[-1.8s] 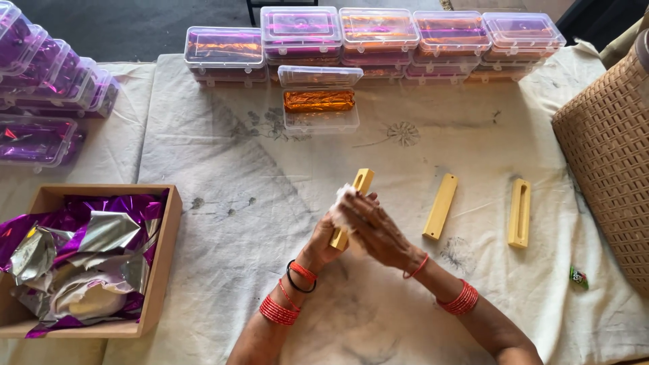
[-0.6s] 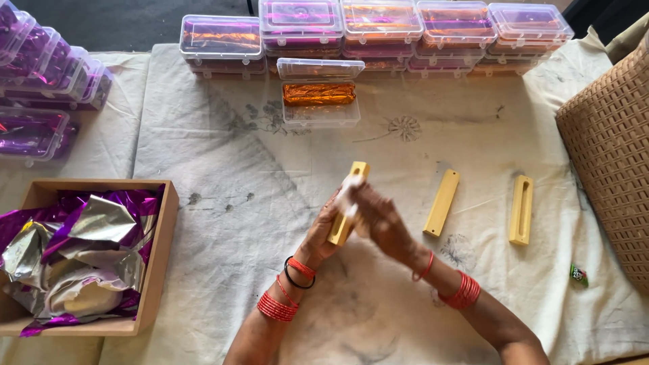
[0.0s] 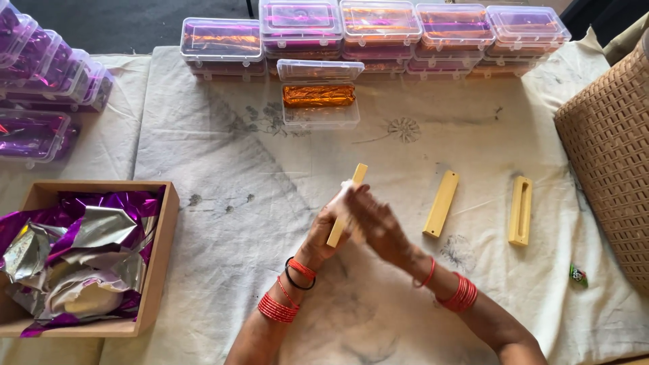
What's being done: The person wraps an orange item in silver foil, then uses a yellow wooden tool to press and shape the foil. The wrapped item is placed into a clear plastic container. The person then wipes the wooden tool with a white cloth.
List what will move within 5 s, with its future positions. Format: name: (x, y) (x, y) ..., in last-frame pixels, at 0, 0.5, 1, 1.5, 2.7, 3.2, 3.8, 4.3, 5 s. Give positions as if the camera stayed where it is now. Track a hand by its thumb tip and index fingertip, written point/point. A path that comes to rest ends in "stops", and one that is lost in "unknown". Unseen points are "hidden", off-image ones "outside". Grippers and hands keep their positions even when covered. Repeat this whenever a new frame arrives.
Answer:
yellow slotted wooden block: (347, 205) (334, 198) (345, 211) (342, 202) (344, 206) (337, 204) (340, 208) (331, 202) (330, 204)
white cloth: (347, 200) (331, 267) (363, 176) (340, 211) (343, 210) (329, 250) (338, 214) (327, 235) (330, 219)
left hand: (341, 198)/(354, 184) (329, 193)/(335, 172) (335, 197)/(357, 196) (331, 190)/(352, 180) (331, 193)/(352, 187) (325, 189)/(345, 177) (332, 195)/(346, 176) (323, 188)/(333, 167) (321, 192)/(339, 178)
right hand: (368, 208)/(361, 182) (352, 253)/(335, 247) (366, 198)/(360, 175) (358, 214)/(346, 193) (347, 233)/(331, 220) (337, 265)/(324, 251) (344, 232)/(336, 212) (341, 252)/(323, 230) (342, 238)/(327, 216)

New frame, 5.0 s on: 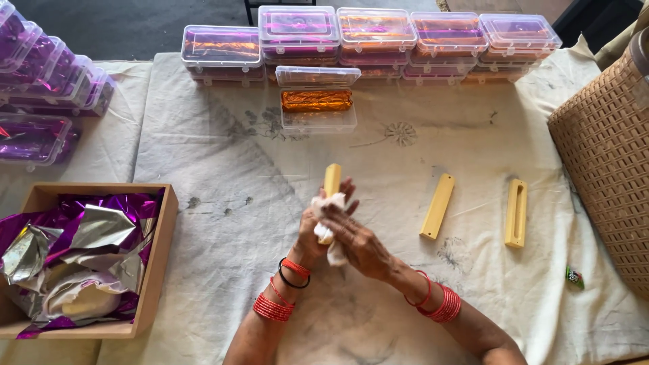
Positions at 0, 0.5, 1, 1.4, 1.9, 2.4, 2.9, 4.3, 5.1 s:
yellow slotted wooden block: (329, 205) (348, 224) (347, 228) (323, 203) (346, 208) (350, 195) (358, 199) (359, 197) (376, 216)
white cloth: (329, 219) (375, 203) (373, 213) (352, 241) (367, 207) (326, 231) (348, 225) (350, 217) (393, 183)
left hand: (320, 192)/(337, 179) (353, 208)/(362, 191) (354, 212)/(359, 190) (312, 189)/(329, 185) (331, 193)/(354, 198) (328, 197)/(355, 192) (337, 199)/(358, 195) (328, 202)/(355, 193) (352, 210)/(379, 200)
right hand: (340, 238)/(325, 216) (382, 193)/(373, 180) (374, 208)/(373, 189) (359, 240)/(359, 225) (363, 213)/(361, 199) (339, 248)/(328, 229) (351, 231)/(348, 207) (365, 222)/(358, 210) (390, 198)/(389, 180)

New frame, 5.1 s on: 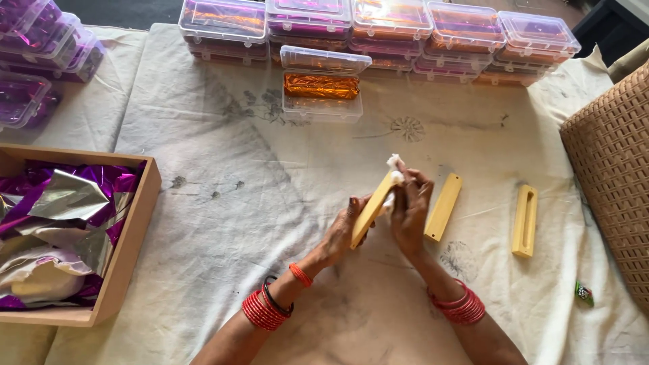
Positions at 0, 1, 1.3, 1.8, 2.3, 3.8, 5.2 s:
yellow slotted wooden block: (372, 210) (368, 195) (356, 191) (363, 199) (362, 205) (369, 210) (370, 207)
white cloth: (393, 176) (365, 193) (356, 201) (369, 185) (382, 189) (395, 177) (394, 192)
left hand: (348, 199)/(376, 195) (345, 198)/(361, 187) (339, 194)/(346, 175) (344, 194)/(340, 170) (348, 197)/(347, 173) (359, 204)/(371, 196) (354, 198)/(373, 197)
right hand: (389, 192)/(389, 173) (369, 201)/(367, 183) (359, 214)/(352, 197) (370, 201)/(369, 181) (382, 193)/(379, 174) (400, 188)/(398, 170) (404, 184)/(403, 161)

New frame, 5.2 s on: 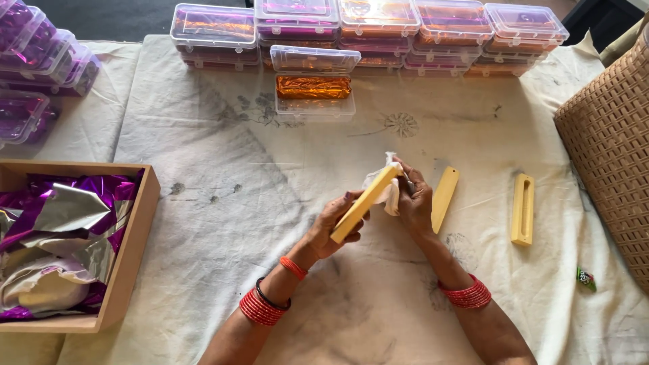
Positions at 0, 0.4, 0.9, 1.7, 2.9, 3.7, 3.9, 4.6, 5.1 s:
yellow slotted wooden block: (365, 204) (336, 192) (344, 196) (354, 210) (335, 190) (348, 197) (354, 205) stops
white cloth: (388, 189) (361, 198) (326, 227) (377, 175) (340, 210) (342, 237) (369, 202) (335, 219) (333, 213)
left hand: (349, 196)/(368, 194) (327, 185)/(348, 184) (325, 184)/(350, 178) (347, 200)/(356, 183) (324, 183)/(335, 165) (340, 193)/(349, 176) (348, 195)/(357, 178) (333, 190)/(355, 180) (318, 189)/(352, 189)
right hand: (398, 180)/(396, 158) (358, 211)/(353, 185) (345, 231)/(340, 222) (374, 194)/(372, 181) (350, 227)/(345, 216) (345, 239)/(342, 229) (367, 210)/(364, 197) (350, 237)/(345, 220) (346, 224)/(340, 207)

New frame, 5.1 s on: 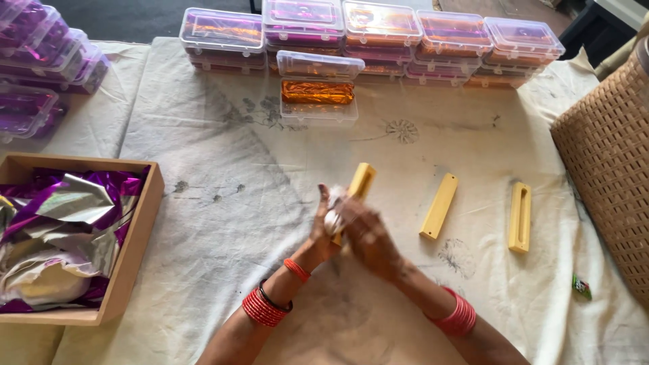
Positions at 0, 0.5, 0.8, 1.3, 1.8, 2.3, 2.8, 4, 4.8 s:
yellow slotted wooden block: (351, 204) (361, 208) (353, 201) (345, 196) (365, 222) (351, 207) (365, 228) (341, 203) (347, 206)
white cloth: (335, 212) (359, 188) (345, 201) (371, 193) (391, 175) (340, 209) (387, 193) (354, 209) (351, 205)
left hand: (320, 188)/(354, 190) (337, 191)/(363, 194) (323, 186)/(353, 189) (340, 187)/(357, 187) (363, 212)/(369, 200) (347, 196)/(361, 204) (367, 215)/(378, 209) (337, 195)/(354, 190) (320, 186)/(358, 195)
right hand: (347, 224)/(342, 206) (372, 203)/(366, 186) (355, 211)/(346, 192) (378, 206)/(373, 190) (393, 193)/(390, 171) (356, 219)/(346, 204) (406, 189)/(390, 185) (357, 220)/(358, 213) (355, 223)/(345, 209)

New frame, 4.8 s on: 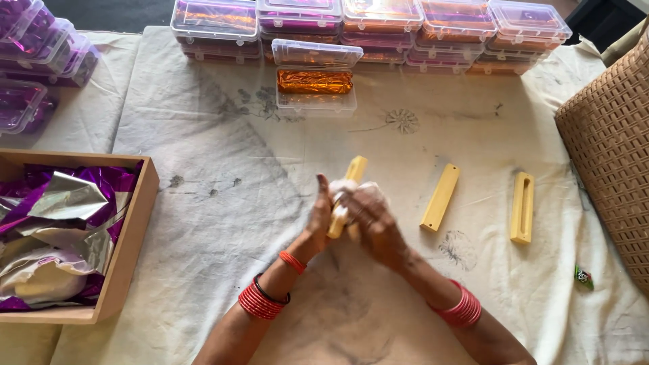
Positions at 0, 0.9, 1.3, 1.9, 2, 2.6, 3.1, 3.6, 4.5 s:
yellow slotted wooden block: (347, 198) (356, 177) (337, 160) (329, 161) (335, 165) (345, 176) (346, 178) (332, 173) (352, 200)
white cloth: (351, 197) (378, 196) (334, 188) (320, 201) (321, 174) (343, 147) (328, 176) (317, 212) (370, 157)
left hand: (318, 178)/(357, 186) (363, 170)/(361, 177) (330, 149)/(343, 156) (316, 153)/(337, 162) (324, 156)/(343, 163) (332, 164)/(350, 169) (326, 167)/(343, 166) (324, 165)/(341, 172) (349, 179)/(361, 183)
right hand: (354, 214)/(345, 200) (390, 196)/(390, 172) (347, 202)/(331, 181) (324, 208)/(312, 186) (334, 182)/(325, 164) (346, 171)/(343, 154) (341, 186)/(333, 173) (325, 220)/(308, 207) (375, 171)/(370, 152)

